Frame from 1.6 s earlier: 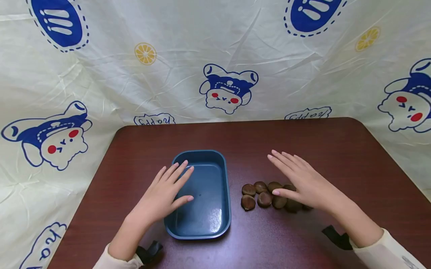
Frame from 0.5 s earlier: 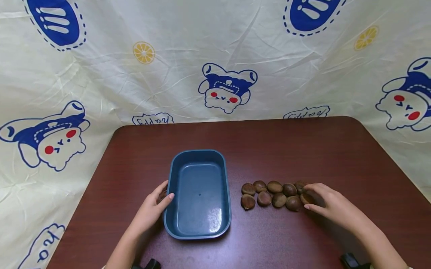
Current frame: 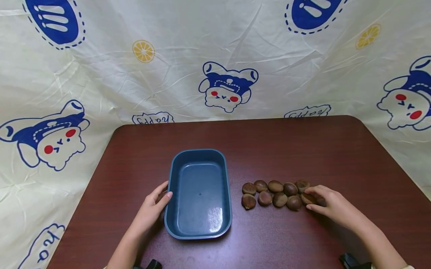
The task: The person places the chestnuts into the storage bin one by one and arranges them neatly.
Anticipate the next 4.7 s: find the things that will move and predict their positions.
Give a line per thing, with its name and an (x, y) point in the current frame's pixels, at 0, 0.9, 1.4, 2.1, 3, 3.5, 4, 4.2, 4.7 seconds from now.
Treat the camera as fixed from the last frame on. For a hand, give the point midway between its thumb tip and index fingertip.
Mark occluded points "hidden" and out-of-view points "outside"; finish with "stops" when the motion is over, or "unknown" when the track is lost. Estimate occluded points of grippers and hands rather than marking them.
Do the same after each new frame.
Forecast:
brown chestnut: (308, 199) (278, 184) (236, 182) (187, 202) (187, 219) stops
right hand: (310, 197) (282, 184) (240, 183) (193, 204) (193, 221) (191, 212) (198, 198) (209, 189) (248, 181)

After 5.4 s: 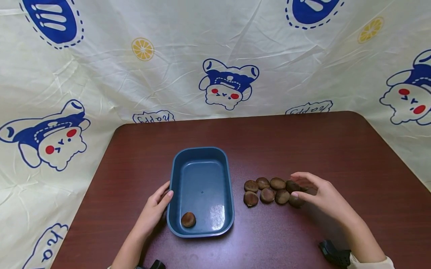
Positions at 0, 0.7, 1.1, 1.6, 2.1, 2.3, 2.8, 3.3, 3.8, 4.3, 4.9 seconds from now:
dark brown chestnut: (296, 200) (296, 200) (296, 200) (296, 194) (288, 182) (280, 177) (250, 169) (216, 175) (191, 188) (186, 199) (187, 203)
right hand: (297, 183) (300, 196) (300, 198) (300, 191) (292, 180) (284, 177) (255, 169) (223, 176) (197, 188) (192, 197) (194, 202)

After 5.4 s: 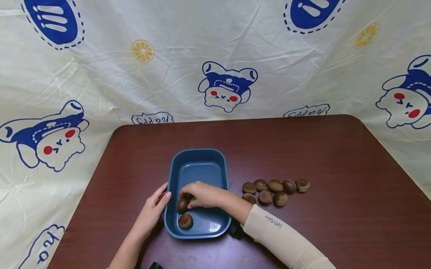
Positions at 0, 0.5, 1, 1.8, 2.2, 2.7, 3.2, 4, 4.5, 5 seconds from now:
light brown chestnut: (280, 199) (280, 199) (280, 199) (280, 199) (280, 199) (280, 199) (280, 201) (280, 198) (279, 189) (260, 177)
right hand: (192, 202) (190, 195) (195, 181) (245, 170) (270, 174) (284, 189) (283, 198) (284, 194) (283, 186) (265, 176)

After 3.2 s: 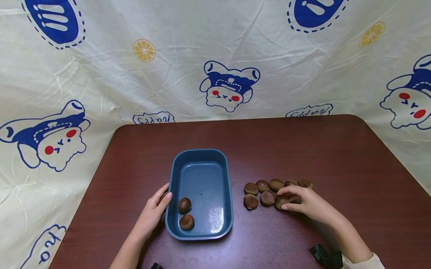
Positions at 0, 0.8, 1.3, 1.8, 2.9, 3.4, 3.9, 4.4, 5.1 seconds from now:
light brown chestnut: (282, 203) (283, 199) (281, 190) (262, 179) (205, 179) (188, 185) (185, 190) stops
right hand: (286, 199) (287, 196) (285, 187) (267, 177) (210, 178) (193, 183) (190, 188) stops

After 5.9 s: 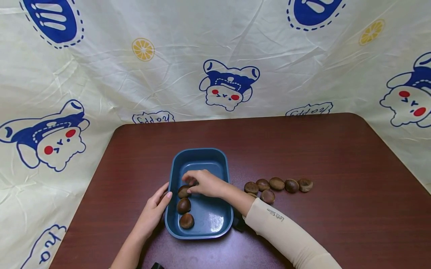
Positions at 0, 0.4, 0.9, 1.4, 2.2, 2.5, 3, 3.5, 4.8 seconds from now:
reddish brown chestnut: (267, 197) (267, 197) (267, 197) (267, 197) (267, 197) (267, 197) (267, 199) (267, 198) (246, 172)
right hand: (192, 185) (192, 178) (202, 170) (229, 167) (264, 180) (270, 187) (271, 194) (271, 194) (253, 169)

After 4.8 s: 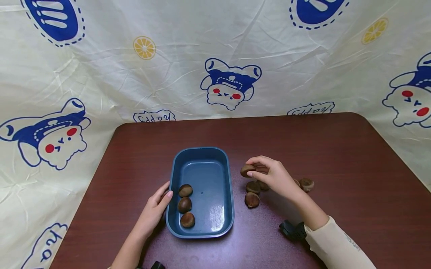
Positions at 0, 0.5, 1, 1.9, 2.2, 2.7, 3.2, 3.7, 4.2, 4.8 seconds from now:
reddish brown chestnut: (248, 171) (223, 165) (197, 165) (187, 178) stops
right hand: (254, 168) (230, 163) (203, 163) (195, 174) (196, 176) (197, 176) (198, 173) (199, 165) (210, 157) (239, 162)

